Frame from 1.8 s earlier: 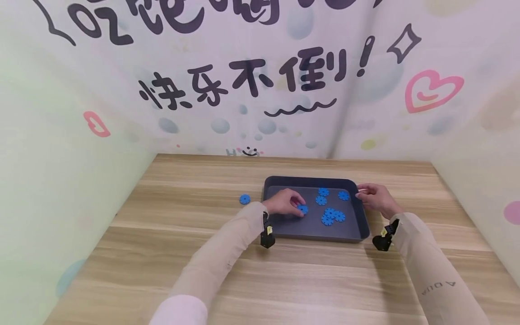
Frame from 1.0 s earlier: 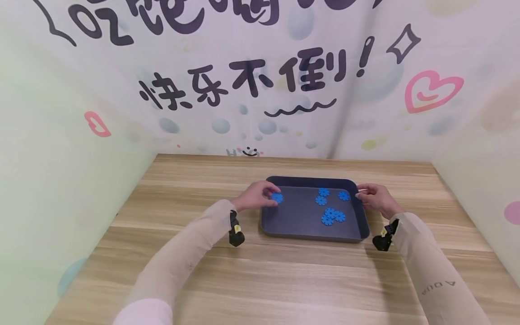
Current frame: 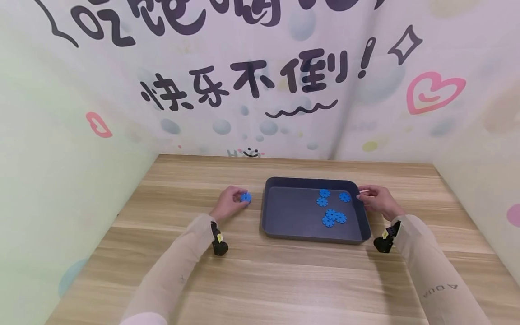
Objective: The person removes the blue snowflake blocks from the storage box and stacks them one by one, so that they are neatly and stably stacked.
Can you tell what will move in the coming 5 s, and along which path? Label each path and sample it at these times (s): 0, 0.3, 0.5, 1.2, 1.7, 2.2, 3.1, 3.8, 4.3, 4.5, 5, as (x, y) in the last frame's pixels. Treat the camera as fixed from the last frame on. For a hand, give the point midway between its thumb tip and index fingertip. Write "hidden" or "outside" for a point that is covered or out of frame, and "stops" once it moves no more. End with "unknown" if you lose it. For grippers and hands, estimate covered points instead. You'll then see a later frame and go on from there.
left hand: (247, 198) (247, 199) (247, 199) (247, 200) (247, 197) (258, 194) (303, 205) (328, 212) (330, 214) (331, 215) (334, 216)

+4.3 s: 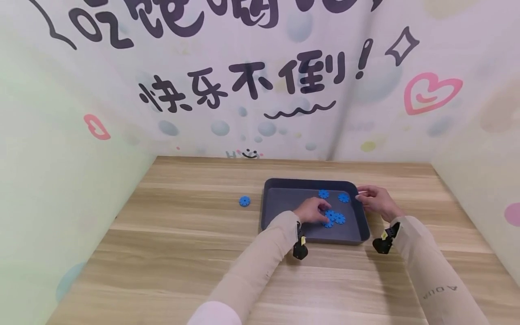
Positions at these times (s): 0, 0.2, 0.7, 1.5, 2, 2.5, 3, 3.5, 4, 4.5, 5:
blue snowflake block: (331, 215) (331, 215) (330, 216) (326, 216) (324, 215) (322, 211) (311, 206) (300, 209) (285, 200) (275, 198) (256, 196)
left hand: (329, 215) (330, 216) (333, 216) (328, 219) (326, 217) (324, 212) (313, 208) (303, 210) (287, 201) (277, 199) (258, 197)

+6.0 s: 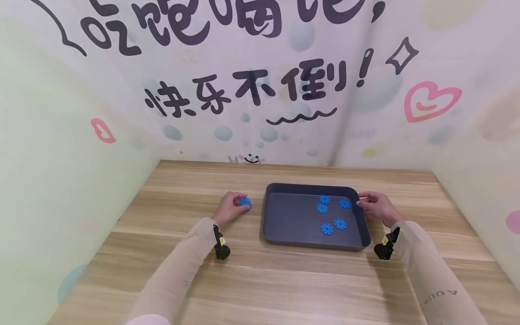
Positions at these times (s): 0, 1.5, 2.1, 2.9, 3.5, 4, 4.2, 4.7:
left hand: (247, 202) (249, 205) (250, 205) (250, 200) (273, 200) (301, 210) (308, 210) (314, 203)

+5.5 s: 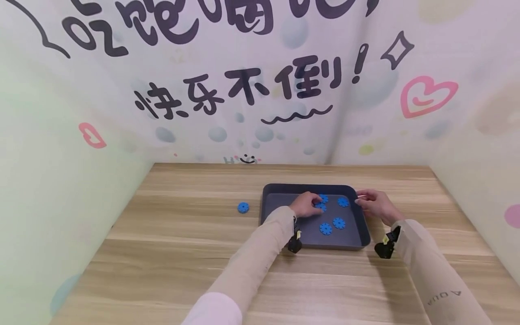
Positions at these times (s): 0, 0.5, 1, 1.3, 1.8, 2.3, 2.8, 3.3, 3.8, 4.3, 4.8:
blue snowflake block: (321, 207) (322, 209) (319, 211) (315, 212) (311, 211) (310, 211) (301, 205) (279, 200) (253, 196) (242, 201) (241, 202)
left hand: (321, 206) (324, 209) (320, 212) (316, 212) (312, 212) (311, 212) (301, 205) (281, 201) (255, 196) (244, 200) (242, 201)

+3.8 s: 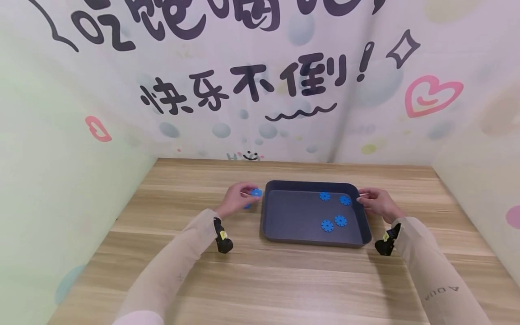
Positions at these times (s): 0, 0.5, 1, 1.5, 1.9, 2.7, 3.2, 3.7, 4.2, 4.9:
blue snowflake block: (256, 192) (245, 197) (244, 199) (245, 200) stops
left hand: (258, 193) (247, 196) (245, 198) (247, 199) (246, 200) (247, 202) (247, 202) (251, 195) (284, 202) (322, 201)

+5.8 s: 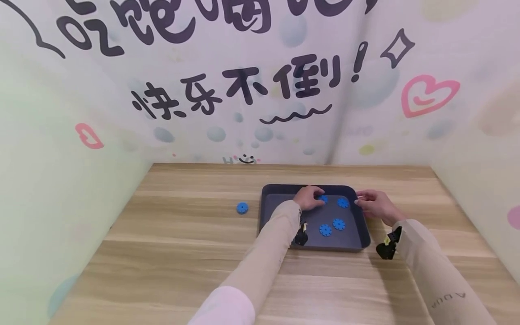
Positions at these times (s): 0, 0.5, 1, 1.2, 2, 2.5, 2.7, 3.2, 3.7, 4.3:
blue snowflake block: (323, 199) (319, 202) (316, 206) (315, 207) (306, 200) (279, 197) (268, 196) (249, 198) (242, 203) (241, 205)
left hand: (323, 197) (323, 203) (319, 208) (318, 208) (308, 201) (281, 198) (270, 196) (251, 199) (246, 203) (243, 204)

